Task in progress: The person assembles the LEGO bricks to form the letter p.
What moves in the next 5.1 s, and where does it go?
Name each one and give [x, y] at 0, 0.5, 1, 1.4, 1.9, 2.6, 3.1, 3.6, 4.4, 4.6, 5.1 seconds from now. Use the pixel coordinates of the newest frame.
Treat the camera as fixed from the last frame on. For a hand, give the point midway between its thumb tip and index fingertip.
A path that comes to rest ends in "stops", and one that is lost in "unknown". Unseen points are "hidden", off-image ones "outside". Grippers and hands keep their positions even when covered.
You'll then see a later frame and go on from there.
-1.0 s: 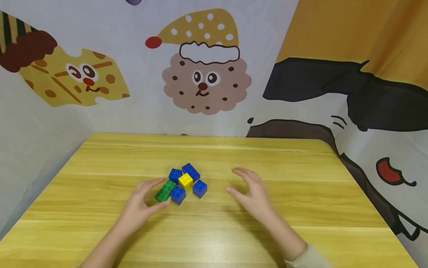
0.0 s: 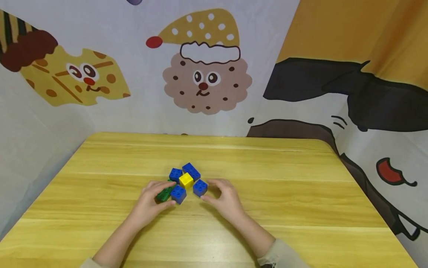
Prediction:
blue square LEGO brick: [179, 194] [179, 195] [179, 196] [181, 197] [180, 199] [182, 199] [191, 198] [203, 196] [221, 193] [224, 193] [228, 194]
blue square LEGO brick: [200, 188] [200, 188] [201, 188] [201, 189] [201, 190] [204, 191] [216, 193] [226, 195] [230, 202] [230, 203] [229, 207]
left hand: [176, 194] [177, 194] [177, 196] [179, 197] [179, 200] [182, 198] [190, 196] [203, 194] [222, 193] [224, 193] [229, 194]
right hand: [205, 189] [202, 189] [203, 190] [202, 191] [202, 191] [207, 193] [219, 195] [229, 198] [233, 202] stops

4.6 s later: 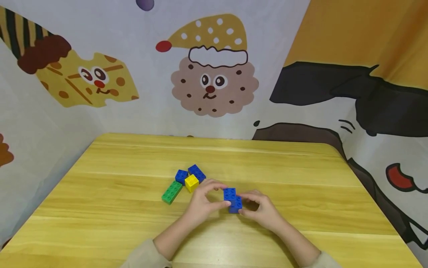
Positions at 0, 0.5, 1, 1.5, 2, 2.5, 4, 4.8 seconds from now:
left hand: [231, 196] [235, 196] [237, 196] [237, 198] [238, 200] [238, 199] [190, 202] [168, 198]

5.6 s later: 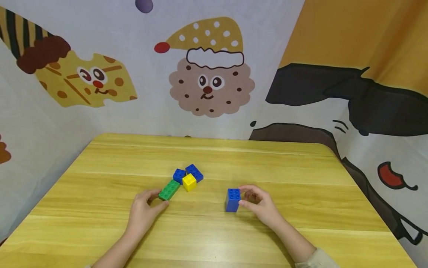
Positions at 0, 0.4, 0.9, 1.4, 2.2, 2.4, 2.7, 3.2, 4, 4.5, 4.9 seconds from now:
flat green LEGO brick: [169, 191] [167, 190] [166, 184] [182, 190] [214, 189] [220, 189] [227, 189] [237, 189] [241, 191] stops
left hand: [165, 198] [162, 196] [161, 191] [176, 196] [207, 192] [213, 192] [219, 191] [231, 191] [235, 193] stops

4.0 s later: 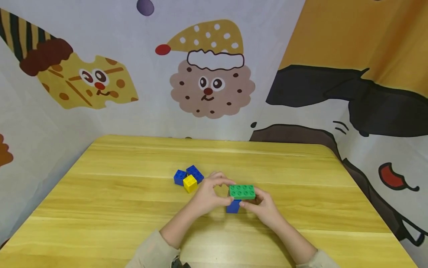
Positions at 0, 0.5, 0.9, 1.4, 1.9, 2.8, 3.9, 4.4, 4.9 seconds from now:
left hand: [236, 194] [236, 195] [236, 195] [236, 195] [234, 193] [209, 183] [183, 173] [181, 175] [180, 176]

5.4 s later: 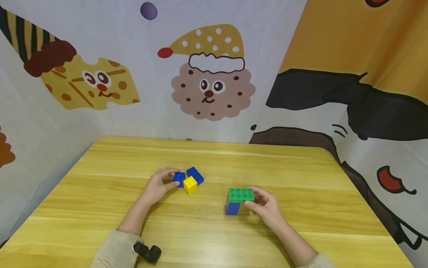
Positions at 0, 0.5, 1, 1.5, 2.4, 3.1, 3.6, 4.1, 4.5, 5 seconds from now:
blue square LEGO brick: [179, 179] [177, 176] [180, 172] [190, 174] [217, 180] [234, 184] [237, 187] stops
left hand: [180, 177] [179, 174] [182, 171] [192, 172] [221, 180] [239, 184] stops

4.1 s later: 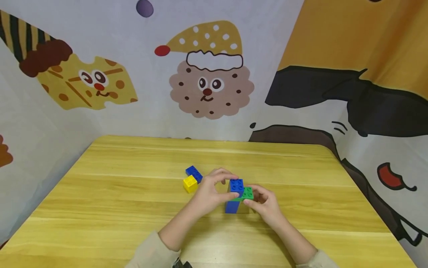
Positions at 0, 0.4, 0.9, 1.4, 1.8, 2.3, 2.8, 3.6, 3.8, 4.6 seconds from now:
yellow square LEGO brick: [190, 184] [190, 184] [190, 184] [190, 184] [190, 184] [190, 184] [190, 184] [190, 182] [191, 181] [200, 179]
left hand: [241, 187] [241, 187] [239, 186] [224, 188] [208, 185] [192, 182] [190, 182] [189, 184] [190, 183] [198, 181]

